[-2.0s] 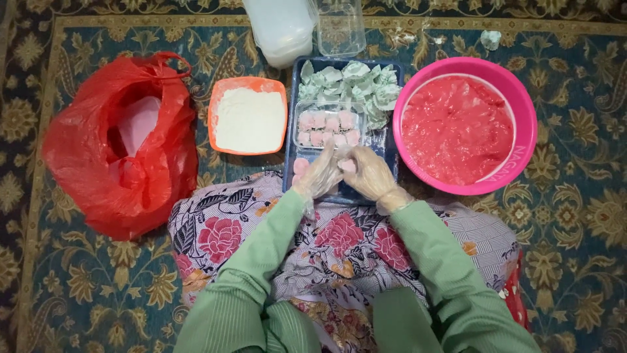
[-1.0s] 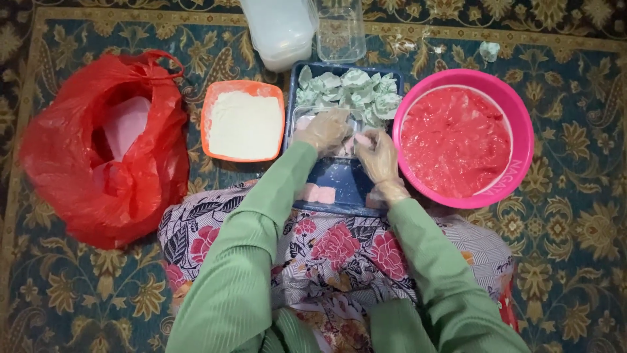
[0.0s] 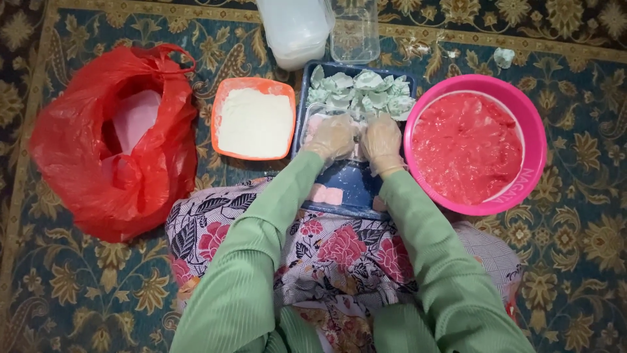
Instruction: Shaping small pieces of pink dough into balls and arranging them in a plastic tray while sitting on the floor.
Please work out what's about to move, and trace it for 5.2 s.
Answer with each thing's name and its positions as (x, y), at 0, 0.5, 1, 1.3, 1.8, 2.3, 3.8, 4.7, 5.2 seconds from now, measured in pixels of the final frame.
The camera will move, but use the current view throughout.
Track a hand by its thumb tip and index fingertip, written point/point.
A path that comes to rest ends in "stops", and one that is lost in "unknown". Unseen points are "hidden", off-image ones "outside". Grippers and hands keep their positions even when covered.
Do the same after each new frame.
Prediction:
pink dough piece in a paper cup: (363, 138) (359, 136) (358, 149) (359, 151) stops
pink dough piece: (378, 204) (378, 204) (378, 204) (378, 204) (378, 204) hidden hidden (367, 177) (352, 179)
pale green paper cup: hidden hidden hidden hidden hidden hidden (306, 170) (329, 170) (340, 179)
left hand: (355, 136)/(351, 126) (360, 150)/(354, 125) (360, 173)/(364, 118) (361, 171)/(367, 112) (359, 166)/(370, 111) (378, 117)/(366, 102) (313, 176)/(302, 169) (347, 180)/(343, 169) (324, 163)/(348, 162)
right hand: (363, 128)/(371, 127) (370, 120)/(372, 124) (370, 127)/(367, 129) (368, 120)/(371, 128) (368, 146)/(372, 151) (377, 194)/(379, 187) (370, 202)/(372, 197) (360, 179)/(364, 170) (347, 186)/(350, 169)

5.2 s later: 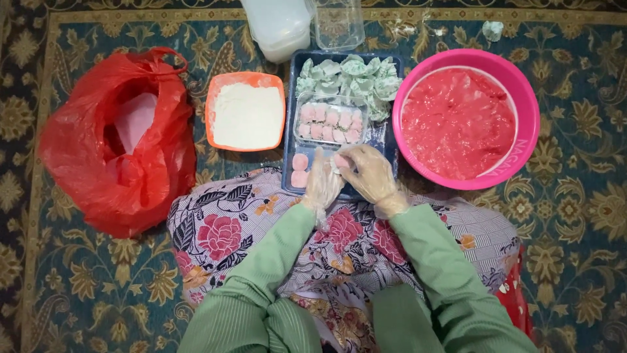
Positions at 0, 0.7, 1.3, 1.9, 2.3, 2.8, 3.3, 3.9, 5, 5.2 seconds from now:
pink dough piece: (341, 161) (346, 163) (347, 158) (349, 154) (338, 116) hidden hidden hidden hidden (307, 113)
pale green paper cup: (333, 164) (338, 164) (341, 158) (342, 154) hidden hidden hidden hidden hidden hidden
pale green paper cup: hidden hidden hidden hidden hidden hidden hidden hidden (339, 120) (349, 144)
left hand: (317, 149)/(340, 147) (325, 136)/(358, 146) (340, 122)/(313, 111) (332, 122)/(314, 111) (319, 153)/(312, 117) (322, 150)/(314, 119) (321, 135)/(311, 122) (317, 69)/(306, 73) (331, 121)/(328, 122) (340, 147)/(337, 146)
right hand: (338, 169)/(340, 152) (342, 171)/(340, 153) (347, 164)/(345, 150) (347, 160)/(347, 148) (330, 120)/(337, 112) (312, 104)/(311, 99) (314, 106)/(318, 109) (330, 124)/(332, 129) (353, 160)/(356, 152) (366, 150)/(366, 144)

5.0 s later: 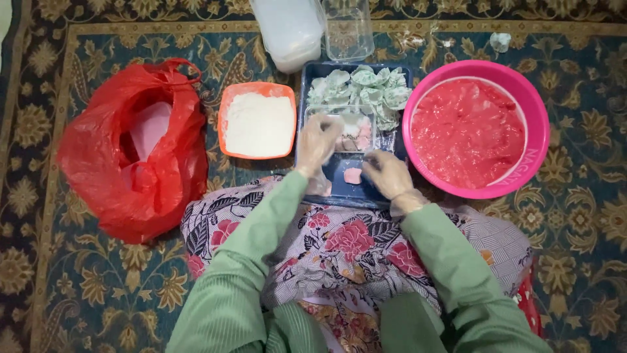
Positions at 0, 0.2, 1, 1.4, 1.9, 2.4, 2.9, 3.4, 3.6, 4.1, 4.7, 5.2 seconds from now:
pink dough piece: (353, 176) (353, 176) (348, 177) (350, 177) (350, 177) (345, 170) (339, 176) (333, 172) (334, 172) (332, 171) (332, 170) (341, 174)
pale green paper cup: (349, 126) (358, 149) (332, 170) (330, 170) (329, 172) (339, 173) (338, 175) (336, 179) (336, 180) (334, 179) (335, 178) (341, 182)
left hand: (341, 127)/(338, 128) (349, 152)/(346, 151) (323, 164)/(329, 159) (334, 163)/(330, 162) (329, 164)/(321, 164) (354, 171)/(353, 161) (322, 161)/(335, 154) (317, 150)/(341, 155) (317, 150)/(345, 155) (319, 148)/(342, 152) (316, 150)/(341, 149) (334, 149)/(346, 158)
right hand: (362, 165)/(365, 157) (376, 155)/(375, 149) (347, 186)/(348, 166) (341, 182)/(350, 164) (346, 180)/(349, 173) (342, 170)/(344, 160) (337, 176)/(337, 169) (342, 182)/(340, 159) (342, 171)/(343, 165) (340, 176)/(341, 174) (343, 177)/(343, 164) (336, 190)/(338, 165)

